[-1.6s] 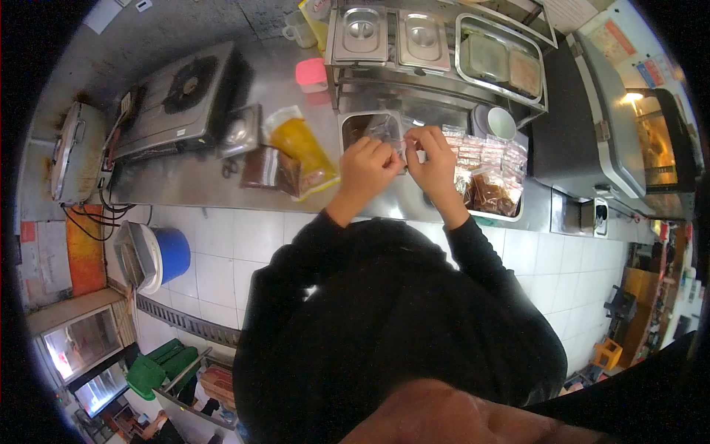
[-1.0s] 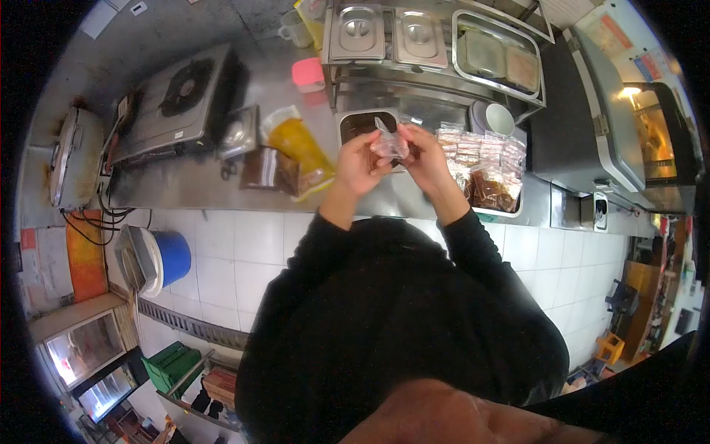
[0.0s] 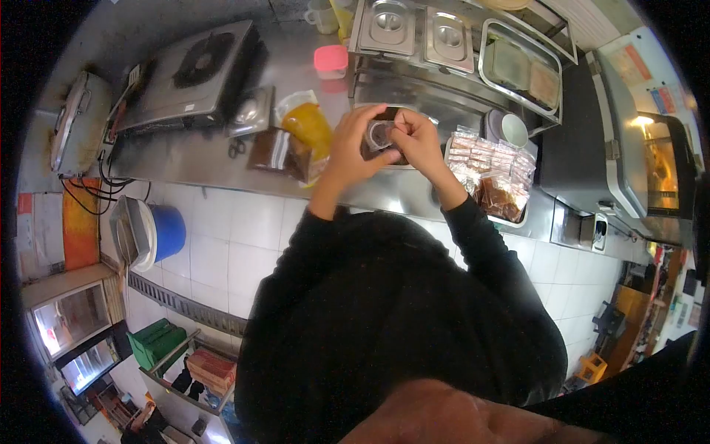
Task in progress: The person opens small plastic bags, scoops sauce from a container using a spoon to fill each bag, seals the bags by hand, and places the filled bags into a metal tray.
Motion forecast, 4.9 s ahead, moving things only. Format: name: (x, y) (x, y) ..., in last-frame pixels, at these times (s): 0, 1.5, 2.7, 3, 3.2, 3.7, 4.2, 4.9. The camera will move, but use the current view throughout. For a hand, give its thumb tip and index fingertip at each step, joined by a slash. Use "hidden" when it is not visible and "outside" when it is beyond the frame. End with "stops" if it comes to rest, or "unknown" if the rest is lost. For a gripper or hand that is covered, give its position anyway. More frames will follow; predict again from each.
small clear zip bag: (380, 135) (373, 132) (400, 118) (378, 125) (362, 140) (264, 215) (238, 252) (259, 199)
left hand: (395, 143)/(386, 119) (383, 139)/(371, 124) (411, 126)/(398, 112) (384, 125)/(376, 116) (369, 146)/(361, 140) (255, 229)/(250, 219) (238, 259)/(227, 260) (247, 187)/(241, 177)
right hand: (387, 131)/(405, 135) (452, 125)/(453, 124) (466, 121)/(465, 118) (452, 135)/(450, 133) (406, 141)/(404, 132) (272, 203)/(274, 200) (238, 250)/(236, 244) (267, 188)/(265, 184)

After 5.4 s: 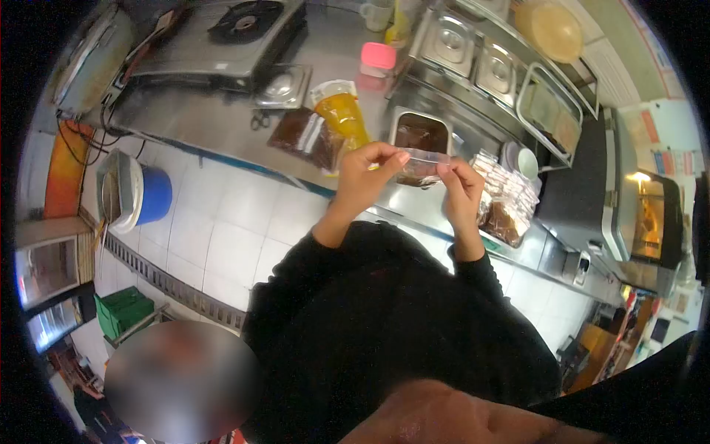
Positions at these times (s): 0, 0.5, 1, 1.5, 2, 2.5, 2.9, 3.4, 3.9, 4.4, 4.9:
small clear zip bag: (419, 166) (471, 177) (487, 183) (519, 187) (498, 192) hidden hidden hidden hidden hidden hidden
small clear zip bag: hidden hidden hidden hidden hidden (457, 143) (471, 138) (476, 175) (473, 174) (465, 160) (478, 151)
left hand: (405, 158)/(402, 156) (461, 168)/(458, 163) (482, 174)/(474, 172) (515, 179)/(511, 177) (435, 134)/(438, 129) (400, 138)/(405, 137) (435, 146)/(435, 142) (475, 178)/(470, 176) (470, 187)/(463, 185) (461, 176)/(455, 175) (470, 163)/(466, 162)
right hand: (439, 166)/(432, 169) (483, 178)/(481, 179) (493, 180)/(488, 183) (522, 188)/(518, 181) (491, 191)/(498, 184) (453, 151)/(453, 146) (473, 142)/(473, 143) (480, 177)/(485, 173) (477, 181)/(478, 182) (477, 175)/(481, 175) (482, 164)/(481, 164)

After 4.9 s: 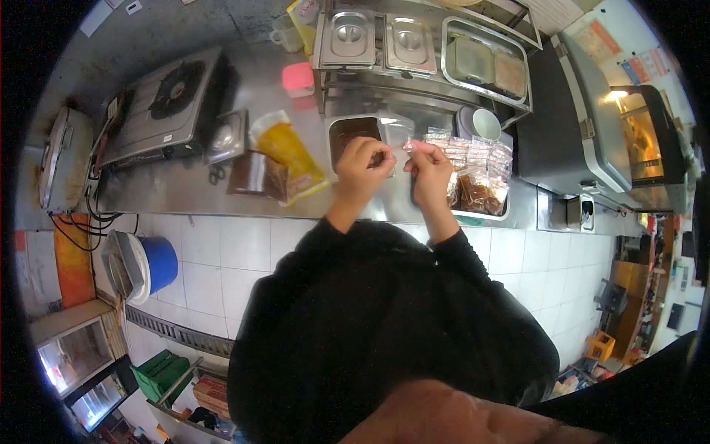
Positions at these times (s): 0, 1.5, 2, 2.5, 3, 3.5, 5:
black long-handled spoon: (360, 175) (360, 175) (361, 139) (366, 160) (390, 120) (393, 113) hidden
small clear zip bag: (397, 135) (323, 155) (276, 176) (289, 174) (343, 144) (365, 127) (370, 170)
left hand: (391, 152)/(385, 152) (334, 163)/(324, 143) (290, 174)/(280, 163) (302, 176)/(294, 164) (354, 152)/(341, 137) (375, 134)/(359, 119) (358, 161)/(362, 159)
right hand: (409, 147)/(408, 147) (327, 147)/(343, 150) (372, 142)/(374, 144) (381, 157)/(382, 154) (416, 124)/(416, 119) (432, 116)/(423, 109) (383, 172)/(379, 169)

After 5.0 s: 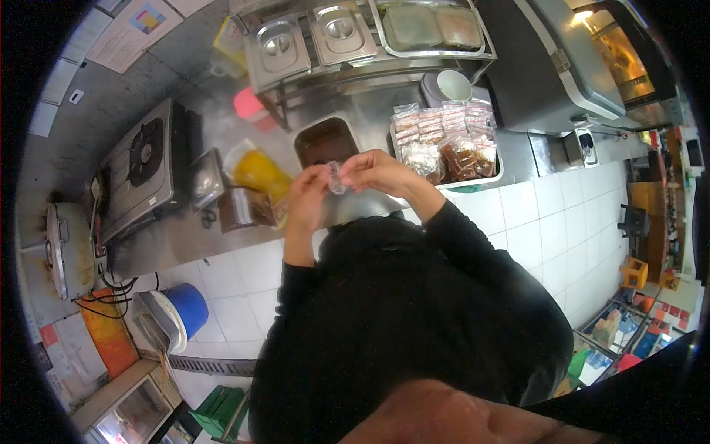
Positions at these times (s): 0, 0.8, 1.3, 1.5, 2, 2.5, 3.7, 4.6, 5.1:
small clear zip bag: (336, 179) (339, 174) (353, 158) (350, 170) (353, 175) (355, 171) hidden hidden hidden
left hand: (323, 173)/(326, 169) (318, 157)/(313, 158) (328, 156)/(329, 154) (331, 164)/(331, 162) (343, 169)/(338, 170) (333, 163)/(330, 173) (274, 190)/(277, 184) (311, 189)/(308, 180) (329, 192)/(327, 184)
right hand: (348, 178)/(343, 175) (350, 165)/(346, 163) (366, 148)/(360, 147) (368, 157)/(363, 163) (354, 169)/(352, 172) (373, 154)/(360, 158) (488, 114)/(486, 108) stops

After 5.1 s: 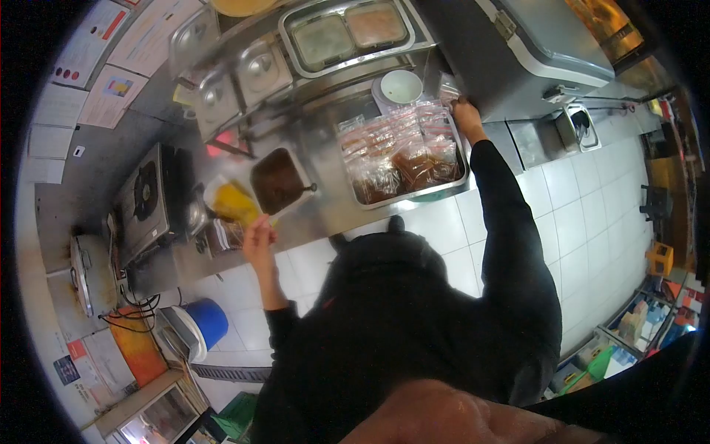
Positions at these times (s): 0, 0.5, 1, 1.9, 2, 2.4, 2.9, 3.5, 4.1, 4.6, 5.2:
pack of small zip bags: (449, 90) (449, 88) (446, 86) (449, 68) (452, 66) (386, 151) (376, 159) (381, 160) (391, 168) (395, 171) (399, 177)
thin stack of empty zip bags: hidden hidden hidden hidden hidden (397, 152) (424, 133) (401, 153) (402, 187) (404, 190) (405, 193)
left hand: (264, 223)/(264, 216) (273, 231)/(272, 224) (274, 237)/(277, 231) (270, 223)/(275, 219) (276, 216)/(279, 211) (395, 181)/(350, 133) (379, 188)/(333, 154) (384, 192)/(340, 156) (393, 198)/(367, 159) (386, 199)/(377, 161) (397, 206)/(385, 169)
right hand: (456, 109)/(454, 105) (456, 105)/(455, 104) (451, 99)/(451, 97) (459, 73)/(462, 63) (458, 77)/(462, 63) (389, 165)/(382, 148) (418, 142)/(409, 131) (401, 161)/(386, 149) (401, 193)/(394, 181) (385, 192)/(390, 179) (397, 191)/(401, 189)

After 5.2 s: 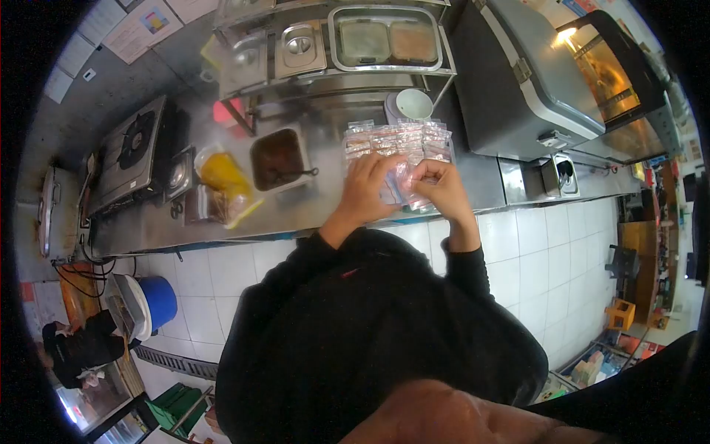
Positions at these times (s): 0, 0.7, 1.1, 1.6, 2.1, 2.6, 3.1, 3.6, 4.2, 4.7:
pack of small zip bags: (396, 183) (389, 178) (384, 162) (371, 115) (352, 115) stops
thin stack of empty zip bags: (415, 185) (414, 170) (438, 153) (438, 162) (323, 139) (316, 144) (316, 144) (316, 144) hidden hidden
small clear zip bag: hidden hidden hidden hidden hidden (330, 139) (334, 135) (336, 131) (268, 162) (263, 165)
left hand: (401, 199)/(403, 159) (397, 192)/(398, 150) (398, 178)/(391, 136) (365, 124)/(377, 93) (252, 164)/(244, 153) (214, 193)/(209, 185) (219, 199)/(215, 185) (234, 188)/(228, 179) (265, 175)/(270, 175) (269, 182)/(266, 182)
right hand: (407, 183)/(410, 183) (418, 168)/(417, 161) (457, 154)/(456, 149) (453, 161)/(453, 155) (326, 155)/(327, 149) (334, 138)/(332, 134) (331, 137)/(337, 131) (332, 128)/(333, 126) (268, 159)/(271, 147) (271, 173)/(271, 169)

